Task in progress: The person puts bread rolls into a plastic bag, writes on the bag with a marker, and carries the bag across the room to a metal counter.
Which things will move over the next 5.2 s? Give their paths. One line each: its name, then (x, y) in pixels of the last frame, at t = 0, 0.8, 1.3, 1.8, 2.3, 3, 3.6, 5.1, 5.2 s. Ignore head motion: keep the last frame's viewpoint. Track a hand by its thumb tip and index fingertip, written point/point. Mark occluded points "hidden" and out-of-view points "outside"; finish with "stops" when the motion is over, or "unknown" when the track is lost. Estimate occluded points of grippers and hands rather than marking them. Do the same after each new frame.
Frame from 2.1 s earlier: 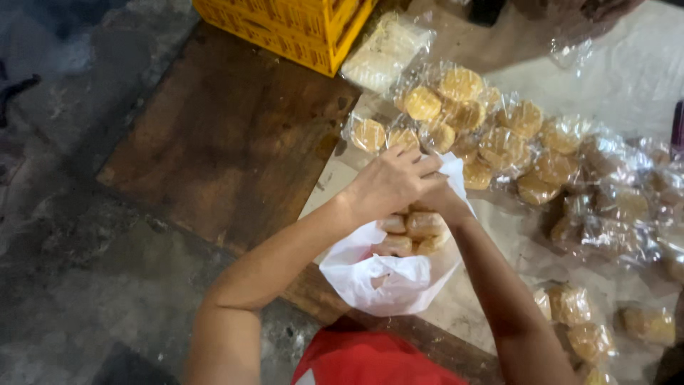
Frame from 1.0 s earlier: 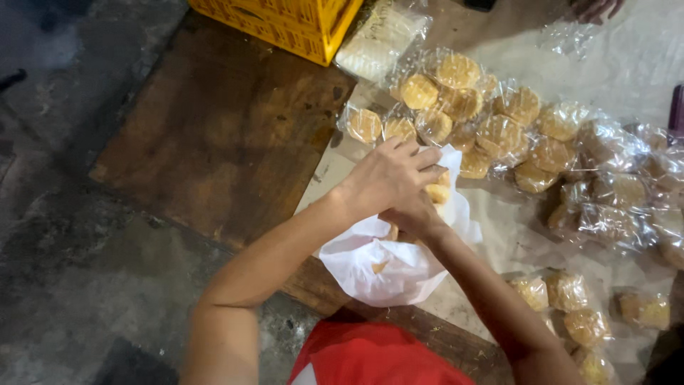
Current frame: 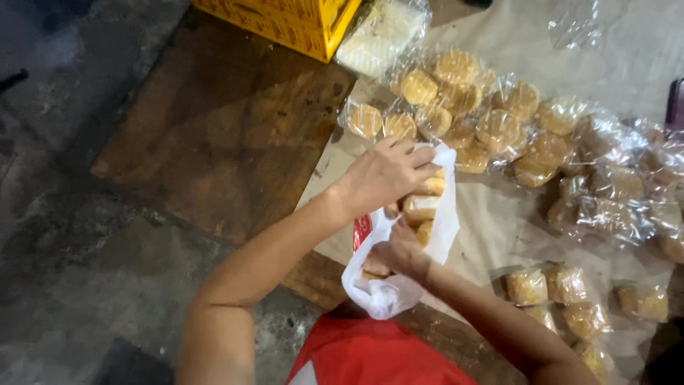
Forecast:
white plastic bag: (401, 230) (402, 233) (402, 235) (408, 236) (406, 235) (418, 236) (417, 236) (409, 232) (409, 232)
wrapped bread roll: (526, 287) (526, 287) (526, 287) (526, 287) (526, 287) (526, 287) (526, 287) (502, 287) (503, 280)
left hand: (416, 177)/(433, 164) (421, 183)/(436, 163) (399, 181)/(423, 163) (418, 172)/(434, 166) (427, 183)/(441, 172) (430, 195)/(448, 185) (425, 197)/(446, 186) (484, 332)/(487, 318) (483, 318)/(483, 304)
right hand: (368, 252)/(372, 229) (374, 249)/(384, 243) (388, 220)/(380, 186) (424, 210)/(422, 195) (428, 208)/(431, 178) (424, 237)/(438, 215) (420, 242)/(437, 225) (509, 281)/(511, 258) (506, 287)/(505, 266)

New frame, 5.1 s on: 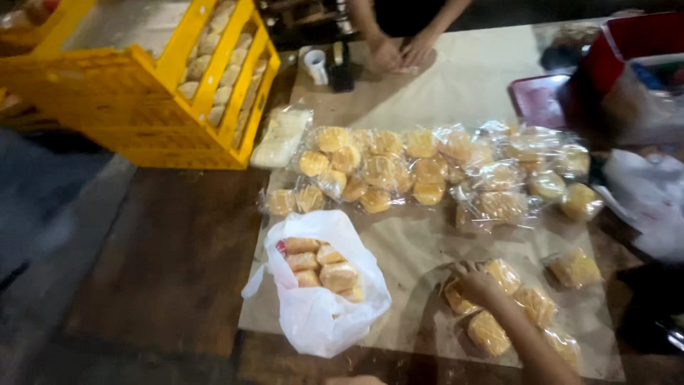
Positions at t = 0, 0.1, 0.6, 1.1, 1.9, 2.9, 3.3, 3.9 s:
white plastic bag: (323, 280) (323, 280) (323, 280) (323, 280) (323, 280) (326, 273) (307, 281) (315, 281)
wrapped bread roll: (462, 297) (461, 290) (408, 314) (413, 328) (418, 331) (455, 296) (445, 278) hidden
wrapped bread roll: (500, 276) (500, 276) (500, 276) (473, 273) (442, 322) (464, 310) (440, 270) (433, 277)
left hand: (391, 343)/(392, 329) (400, 331)/(399, 318) (408, 314)/(402, 303) (408, 323)/(417, 314) (407, 324)/(420, 314) (357, 350)/(357, 305) (322, 359)/(320, 356) (288, 240)/(292, 234)
right hand: (457, 289)/(451, 267) (458, 297)/(451, 277) (449, 286)/(446, 279) (457, 278)/(463, 257) (497, 284)/(476, 261) (459, 313)/(452, 299) (437, 271)/(439, 260) (348, 247)/(354, 217)

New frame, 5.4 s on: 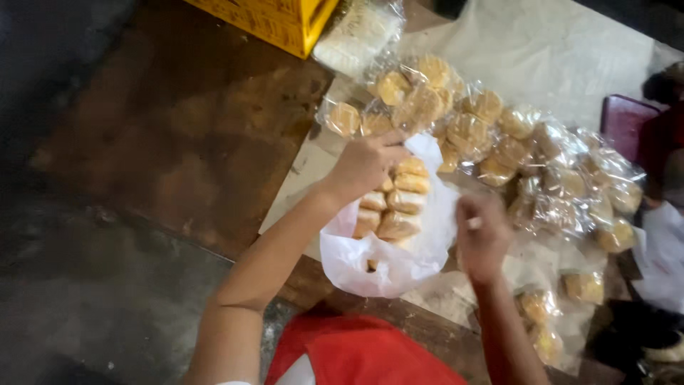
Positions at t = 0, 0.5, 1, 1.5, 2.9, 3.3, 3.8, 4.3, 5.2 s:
white plastic bag: (387, 222) (388, 218) (387, 218) (381, 204) (388, 202) (393, 203) (407, 198) (408, 197) (393, 210)
left hand: (390, 161)/(401, 158) (388, 159)/(401, 156) (393, 153)/(403, 150) (392, 151)/(406, 145) (391, 149)/(406, 144) (389, 145)/(411, 138) (410, 129)/(417, 122) (386, 153)/(399, 148) (386, 154)/(402, 149)
right hand: (452, 213)/(452, 204) (374, 177)/(370, 166) (357, 196)/(360, 180) (365, 184)/(366, 164) (374, 181)/(371, 155) (360, 232)/(353, 215) (375, 206)/(369, 185) (355, 259)/(352, 238) (367, 190)/(369, 178)

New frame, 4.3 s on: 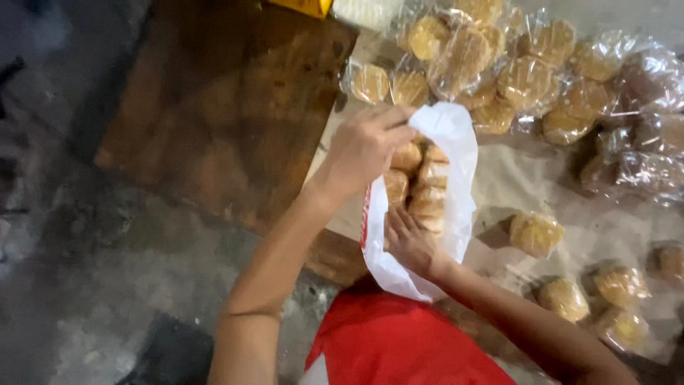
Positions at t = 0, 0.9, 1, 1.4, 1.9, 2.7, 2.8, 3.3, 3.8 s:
white plastic bag: (420, 201) (410, 209) (411, 206) (417, 200) (408, 210) (402, 204) (400, 206) (421, 188) (433, 185)
left hand: (400, 142)/(414, 134) (401, 141)/(420, 134) (400, 136)/(416, 130) (403, 133)/(418, 131) (408, 141)/(426, 132) (407, 146)/(421, 138) (409, 145)/(423, 140) (449, 231)/(458, 216) (429, 170)/(431, 155)
right hand: (386, 245)/(382, 222) (395, 171)/(398, 156) (398, 171)/(401, 162) (388, 230)/(383, 210) (403, 200)/(394, 184) (407, 187)/(405, 170) (443, 186)/(443, 170) (493, 184)/(498, 160) (486, 187)/(496, 153)

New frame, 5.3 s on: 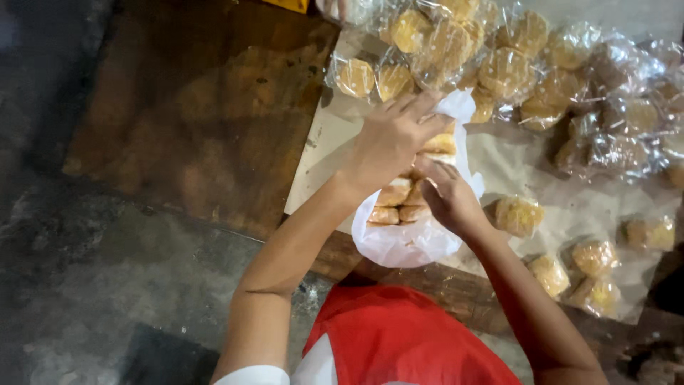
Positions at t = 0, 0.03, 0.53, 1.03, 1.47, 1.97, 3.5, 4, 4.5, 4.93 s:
white plastic bag: (417, 187) (417, 189) (416, 181) (393, 184) (402, 190) (386, 179) (382, 182) (385, 181) stops
wrapped bread roll: (518, 216) (518, 216) (518, 216) (497, 221) (438, 229) (386, 218) hidden hidden hidden hidden
wrapped bread roll: (594, 257) (594, 257) (594, 257) (594, 257) (594, 257) (594, 257) (594, 257) (594, 257) (594, 257) (533, 245)
wrapped bread roll: (547, 275) (547, 275) (547, 275) (547, 275) (547, 275) (547, 275) (450, 216) (402, 221) (428, 217) (428, 217)
left hand: (428, 146)/(443, 124) (428, 150)/(443, 126) (438, 271)/(441, 215) (395, 271)/(392, 234) (394, 289)/(395, 288) (371, 259)/(385, 251) (403, 249)/(405, 241) (395, 267)/(398, 266) (385, 255)/(388, 245) (396, 251)/(402, 241)
right hand: (422, 195)/(412, 178) (418, 197)/(407, 181) (471, 190)/(460, 167) (492, 221)/(509, 193) (441, 252)/(445, 207) (509, 240)/(511, 231) (453, 237)/(454, 205) (418, 230)/(417, 198) (545, 222)/(539, 211) (525, 256)/(535, 246)

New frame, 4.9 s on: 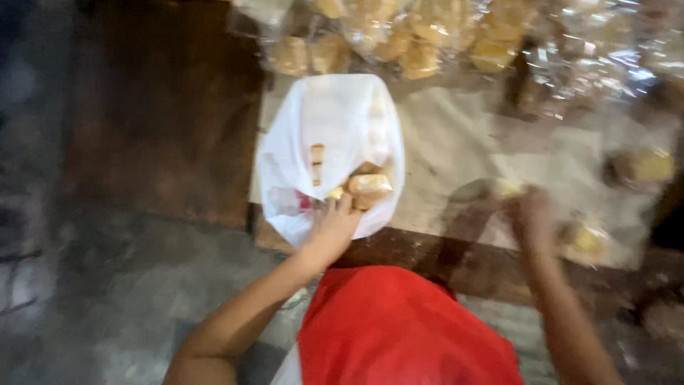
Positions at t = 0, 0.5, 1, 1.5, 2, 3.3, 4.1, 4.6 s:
white plastic bag: (329, 158) (340, 157) (330, 160) (322, 163) (330, 164) (333, 165) (343, 161) (346, 157)
wrapped bread roll: (509, 195) (460, 201) (363, 204) (363, 204) (363, 204) (363, 204) hidden hidden
wrapped bread roll: (584, 240) (584, 240) (584, 240) (550, 214) (450, 180) (334, 217) (334, 217) hidden
wrapped bread roll: (641, 166) (641, 166) (641, 166) (641, 166) (641, 166) (611, 164) (461, 173) (353, 190)
left hand: (349, 222)/(355, 212) (365, 233)/(377, 219) (353, 231)/(355, 226) (344, 221)/(345, 217) (337, 237)/(345, 231) (359, 253)/(363, 243) (371, 248)/(378, 241) (373, 249)/(376, 245)
right hand: (503, 207)/(511, 196) (448, 204)/(460, 184) (478, 190)/(479, 179) (532, 208)/(562, 205) (462, 188)/(455, 166) (588, 171)/(607, 165) (457, 190)/(462, 158) (354, 220)/(350, 198)

